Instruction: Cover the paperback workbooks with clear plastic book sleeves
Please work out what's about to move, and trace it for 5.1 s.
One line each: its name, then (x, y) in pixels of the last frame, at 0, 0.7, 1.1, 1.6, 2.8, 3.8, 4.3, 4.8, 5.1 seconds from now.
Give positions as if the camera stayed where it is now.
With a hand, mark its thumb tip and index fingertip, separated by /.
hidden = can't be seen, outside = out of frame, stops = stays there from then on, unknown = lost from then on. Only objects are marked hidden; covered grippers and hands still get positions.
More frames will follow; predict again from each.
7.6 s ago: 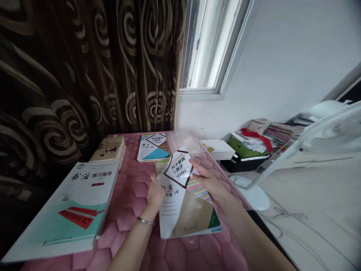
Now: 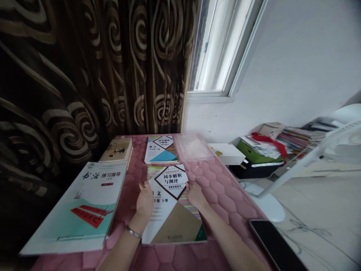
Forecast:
white and tan paperback workbook: (171, 203) (171, 202) (171, 202) (171, 202) (171, 202) (183, 185) (179, 203) (176, 207) (176, 207)
clear plastic book sleeve: (171, 203) (171, 202) (171, 202) (171, 202) (171, 202) (183, 185) (179, 203) (176, 207) (176, 207)
left hand: (148, 193)/(149, 182) (161, 176)/(157, 168) (173, 209)/(175, 194) (151, 225)/(150, 205) (165, 199)/(163, 185) (159, 168)/(166, 164) (146, 186)/(143, 178) (162, 193)/(164, 181) (165, 203)/(165, 190)
right hand: (187, 183)/(184, 186) (187, 185)/(188, 189) (187, 185)/(188, 188) (189, 186)/(189, 189) (195, 199)/(191, 195) (177, 175)/(174, 177) (187, 223)/(175, 216) (184, 236)/(176, 220) (188, 238)/(178, 224)

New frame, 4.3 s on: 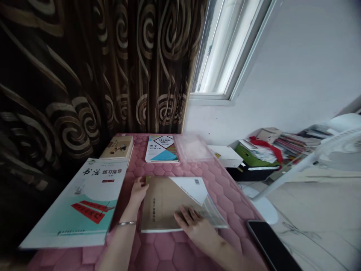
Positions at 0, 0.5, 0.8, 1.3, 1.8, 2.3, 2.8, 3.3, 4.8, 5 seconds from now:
clear plastic book sleeve: (178, 202) (176, 205) (176, 205) (176, 211) (170, 181) (167, 157) (169, 161) (172, 169) stops
left hand: (146, 183)/(143, 176) (162, 191)/(164, 180) (165, 201)/(165, 189) (143, 227)/(154, 222) (144, 223)/(143, 199) (145, 227)/(146, 205) (146, 228)/(146, 204) (144, 225)/(146, 205) (151, 202)/(151, 193) (171, 238)/(173, 219)
right hand: (185, 221)/(175, 214) (183, 234)/(175, 218) (187, 235)/(178, 222) (187, 225)/(180, 227) (189, 169)/(186, 172) (175, 141)/(174, 142) unknown

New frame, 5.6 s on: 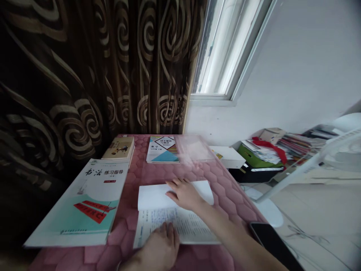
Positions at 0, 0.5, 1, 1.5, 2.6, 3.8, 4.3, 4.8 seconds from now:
clear plastic book sleeve: (169, 172) (169, 172) (169, 172) hidden (168, 162) (170, 164) (172, 169) (171, 169)
left hand: (168, 243)/(176, 231) (146, 196)/(144, 188) (143, 189)/(140, 184) unknown
right hand: (168, 193)/(166, 183) (172, 186)/(172, 178) (150, 209)/(150, 191) (151, 204)/(151, 185) (149, 207)/(147, 188) unknown

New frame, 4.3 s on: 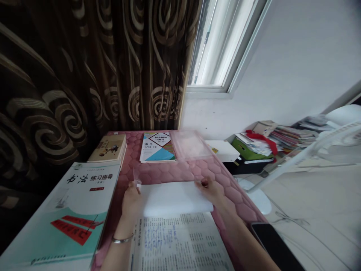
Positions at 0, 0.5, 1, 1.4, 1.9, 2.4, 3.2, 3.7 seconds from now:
left hand: (136, 188)/(137, 186) (134, 187)/(135, 186) (133, 186)/(135, 186) (133, 187)/(132, 184) (157, 193)/(166, 190) (156, 191)/(161, 183) (155, 187)/(157, 180) (158, 186)/(157, 177)
right hand: (198, 182)/(200, 183) (197, 183)/(197, 186) (199, 179)/(196, 175) (197, 183)/(190, 182) stops

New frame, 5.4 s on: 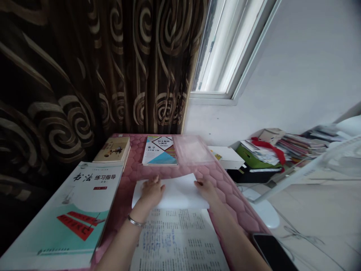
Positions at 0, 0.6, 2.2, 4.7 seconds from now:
left hand: (163, 186)/(162, 181) (138, 185)/(135, 185) (138, 185)/(133, 184) (139, 187)/(137, 193)

